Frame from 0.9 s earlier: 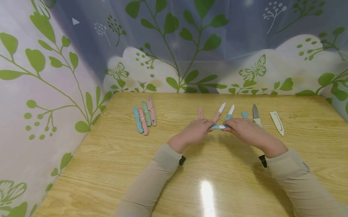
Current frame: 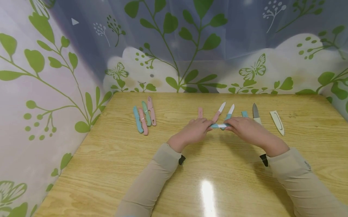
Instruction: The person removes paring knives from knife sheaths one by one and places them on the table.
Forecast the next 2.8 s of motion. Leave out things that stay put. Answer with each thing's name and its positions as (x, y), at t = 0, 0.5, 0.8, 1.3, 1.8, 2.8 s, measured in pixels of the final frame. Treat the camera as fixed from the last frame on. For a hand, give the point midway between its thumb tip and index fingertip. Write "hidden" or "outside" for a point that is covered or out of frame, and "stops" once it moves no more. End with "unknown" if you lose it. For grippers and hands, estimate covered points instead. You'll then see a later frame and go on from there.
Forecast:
blue paring knife with white blade: (216, 126) (215, 125) (215, 125) (215, 125) (214, 125) (210, 121)
blue knife sheath: (228, 125) (230, 125) (230, 125) (231, 124) (232, 124) (244, 116)
right hand: (223, 128) (223, 127) (224, 127) (225, 127) (226, 126) (237, 118)

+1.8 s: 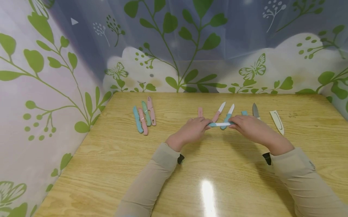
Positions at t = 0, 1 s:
blue knife sheath: (232, 124) (244, 116)
right hand: (226, 126) (237, 118)

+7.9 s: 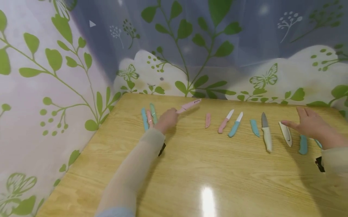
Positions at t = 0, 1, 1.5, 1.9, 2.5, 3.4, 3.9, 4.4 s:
pink knife with steel blade: (180, 111) (213, 131) (218, 135) (220, 138) stops
pink slotted knife sheath: (191, 104) (227, 129) (227, 133) (231, 137) stops
left hand: (178, 113) (209, 132) (213, 135) (215, 138) stops
right hand: (284, 112) (228, 130) (223, 137) (225, 137) stops

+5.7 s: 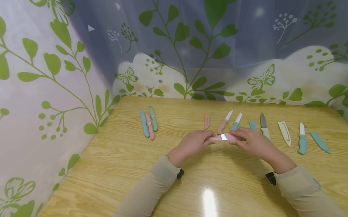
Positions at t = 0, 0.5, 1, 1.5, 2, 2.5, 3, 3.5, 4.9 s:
pink knife with steel blade: (219, 138) (219, 137) (218, 137) (217, 136) (215, 134) (215, 133) stops
pink slotted knife sheath: (233, 137) (234, 137) (235, 137) (237, 136) (241, 134) (243, 134) (243, 133) (244, 132) (247, 131)
left hand: (214, 138) (213, 139) (212, 138) (211, 137) (208, 136) stops
right hand: (227, 136) (227, 136) (228, 136) (230, 135) (234, 134) (236, 133) (237, 132) (239, 132) (240, 131)

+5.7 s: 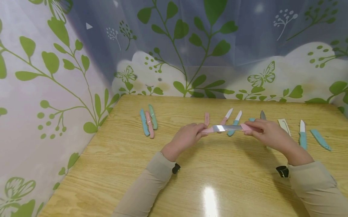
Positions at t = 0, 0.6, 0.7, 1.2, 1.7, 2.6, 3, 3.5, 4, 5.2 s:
pink knife with steel blade: (212, 129) (209, 125) (208, 124) (201, 129) (202, 138) (206, 147) (206, 148) (205, 148) stops
pink slotted knife sheath: (249, 128) (253, 125) (253, 124) (242, 131) (225, 143) (225, 157) stops
left hand: (206, 132) (203, 128) (202, 127) (196, 131) (197, 145) (204, 156) (203, 155) (203, 153) (195, 140) (167, 109)
right hand: (241, 128) (245, 124) (245, 122) (236, 131) (224, 147) (219, 148) stops

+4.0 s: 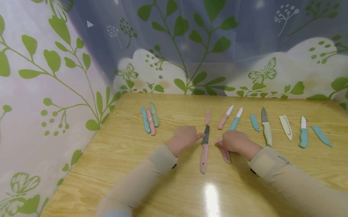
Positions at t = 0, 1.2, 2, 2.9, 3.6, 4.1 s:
green sheathed paring knife: (154, 114) hidden (154, 109) (160, 107) (162, 106) hidden
left hand: (196, 137) (168, 106) (163, 116) (161, 120) (161, 112) unknown
right hand: (219, 145) (219, 144) (219, 144) (219, 144) (221, 142) (224, 124)

